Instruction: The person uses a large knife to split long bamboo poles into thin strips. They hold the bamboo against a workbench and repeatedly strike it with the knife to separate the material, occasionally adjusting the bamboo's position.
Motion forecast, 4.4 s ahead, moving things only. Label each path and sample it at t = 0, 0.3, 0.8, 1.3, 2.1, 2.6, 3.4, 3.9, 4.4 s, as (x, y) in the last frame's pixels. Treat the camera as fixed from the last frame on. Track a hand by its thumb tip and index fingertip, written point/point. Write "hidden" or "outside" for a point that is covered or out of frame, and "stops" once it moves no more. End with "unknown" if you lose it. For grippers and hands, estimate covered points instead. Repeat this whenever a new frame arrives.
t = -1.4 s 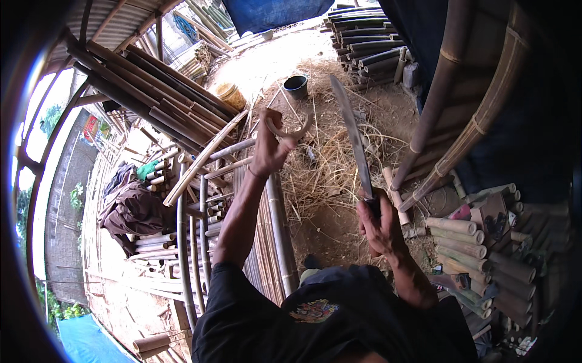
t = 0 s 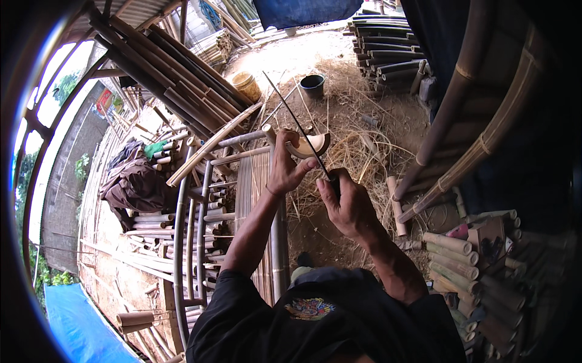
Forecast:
large knife with wooden handle: (309, 143) (308, 131) (251, 94) (305, 134) (301, 48) (306, 103) (294, 137) (289, 150) (311, 202)
long dark split bamboo pole: (309, 152) (310, 144) (306, 140) (303, 136) (272, 53) (261, 41) (255, 81) (271, 82) (239, 143)
left hand: (320, 165)/(297, 140) (319, 158)/(297, 132) (332, 115)/(333, 90) (345, 74)/(342, 34) (294, 7)/(292, 5) outside (215, 39)/(213, 39) (200, 97)/(197, 99) (178, 124)/(174, 128)
right hand: (321, 182)/(329, 181) (321, 170)/(331, 172) (289, 159)/(302, 163) (310, 163)/(322, 162) (300, 56)/(311, 56) (302, 106)/(309, 101) (291, 145)/(300, 144) (291, 159)/(298, 160) (308, 210)/(313, 215)

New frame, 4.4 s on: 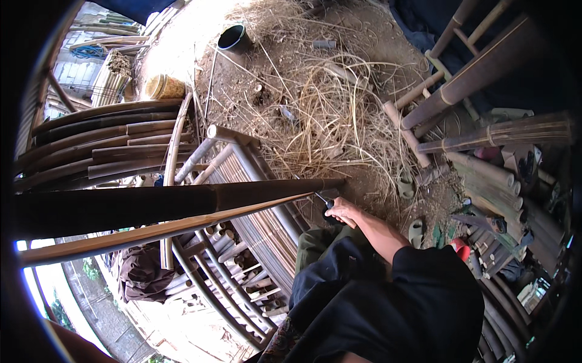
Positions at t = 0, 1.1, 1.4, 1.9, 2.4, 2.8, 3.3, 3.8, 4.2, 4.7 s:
large knife with wooden handle: (325, 200) (251, 168) (317, 77) (329, 34) (226, 63) (91, 128) (304, 136) outside outside outside
long dark split bamboo pole: (195, 199) (102, 217) (221, 87) (283, 21) (188, 69) (48, 260) (73, 186) outside outside outside
wide split bamboo strip: (182, 226) (140, 202) (144, 194) (116, 185) (177, 166) stops
right hand: (327, 212)/(335, 215) (278, 247)/(259, 223) (294, 178)/(289, 147) (307, 100)/(307, 83) (218, 127)/(225, 110) (119, 194)/(118, 174) (309, 198)/(317, 176) outside/(414, 360) outside outside/(427, 355)

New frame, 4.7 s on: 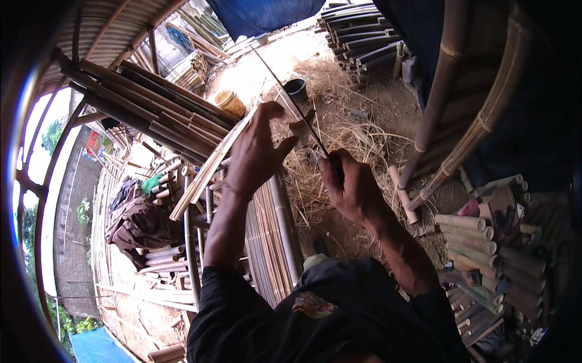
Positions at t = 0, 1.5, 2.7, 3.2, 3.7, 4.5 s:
large knife with wooden handle: (302, 116) (309, 105) (288, 95) (322, 141) (320, 140) (339, 196)
long dark split bamboo pole: (302, 127) (293, 95) (256, 68) (299, 100) (309, 87) (321, 124)
left hand: (294, 131)/(279, 107) (288, 64)/(296, 63) (256, 33)/(256, 34) (302, 75)/(302, 77) (303, 72)/(303, 75) (320, 125)/(317, 127)
right hand: (322, 164)/(330, 168) (307, 120)/(316, 124) (284, 107)/(293, 107) (322, 149)/(331, 149) (318, 146)/(323, 150) (321, 201)/(325, 206)

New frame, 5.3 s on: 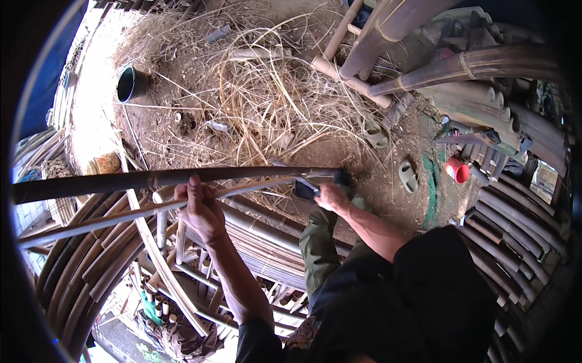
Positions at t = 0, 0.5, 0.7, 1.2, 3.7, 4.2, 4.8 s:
large knife with wooden handle: (310, 186) (327, 186) (333, 201) (107, 233) (386, 229) (409, 216) outside
long dark split bamboo pole: (191, 175) (206, 187) (200, 195) (83, 258) hidden hidden hidden
narrow split bamboo strip: (168, 205) (191, 219) (172, 240) (80, 313) outside stops
left hand: (188, 178)/(191, 189) (179, 200)/(187, 214) (190, 206)/(196, 213) (201, 246)/(204, 238) unknown
right hand: (317, 198)/(322, 191) (331, 204)/(337, 206) (333, 221)/(337, 229) (175, 274)/(154, 242) (396, 259)/(400, 246) (415, 246)/(415, 234) outside

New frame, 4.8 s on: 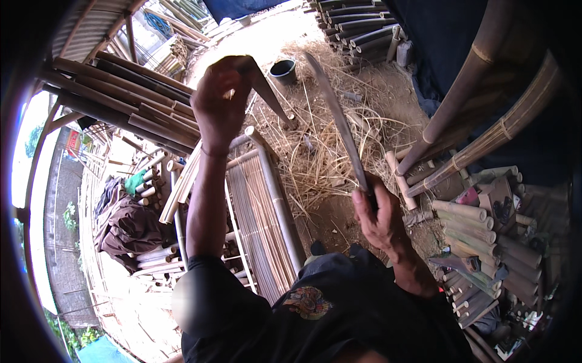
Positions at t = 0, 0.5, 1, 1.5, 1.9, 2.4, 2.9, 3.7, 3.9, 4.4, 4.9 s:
large knife with wooden handle: (347, 141) (307, 126) (321, 106) (370, 113) (371, 144) (332, 136) (282, 61) (278, 63) (303, 89) (310, 84) (318, 146)
long dark split bamboo pole: (264, 89) (306, 118) (321, 112) (342, 105) (334, 85) (327, 66) (269, 64) (248, 40) (281, 61) (295, 73) (288, 93)
left hand: (254, 78)/(237, 59) (302, 129)/(295, 110) (316, 116)/(301, 90) (476, 55)/(457, 14) (422, 110)/(398, 78) (334, 72)/(333, 67) (269, 9)/(263, 12) outside (280, 22)/(278, 22) (300, 19)/(296, 22) (304, 103)/(302, 102)
right hand: (355, 193)/(356, 178) (338, 186)/(343, 169) (347, 167)/(354, 163) (372, 130)/(373, 136) (373, 165)/(376, 166) (338, 168)/(346, 165) (287, 78)/(305, 75) (276, 80)/(289, 80) (300, 98)/(312, 101) (311, 95)/(321, 96) (317, 151)/(324, 153)

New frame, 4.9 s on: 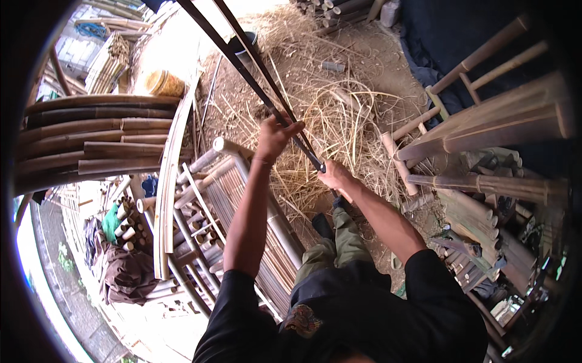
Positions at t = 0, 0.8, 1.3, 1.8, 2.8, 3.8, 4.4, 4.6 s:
large knife with wooden handle: (318, 164) (327, 181) (330, 187) (343, 178) (149, 246) (247, 246) (232, 201) (236, 225)
long dark split bamboo pole: (273, 109) (263, 109) (256, 133) (222, 232) (140, 263) (246, 254) (226, 237) (231, 233)
thin split bamboo strip: hidden (282, 114) (255, 132) (215, 233) (104, 111) (247, 267) stops
left hand: (300, 124)/(296, 119) (277, 96)/(274, 99) (252, 111)/(251, 115) (93, 278)/(98, 276) (169, 288)/(166, 282) (282, 310)/(284, 304) (260, 291)/(272, 292) (261, 286)/(274, 288)
right hand: (319, 173)/(326, 172) (331, 187)/(334, 189) (342, 198)/(348, 194) (344, 202)/(347, 206) (184, 273)/(165, 258) (245, 263)/(247, 265) (249, 213)/(257, 202) (252, 229)/(257, 216)

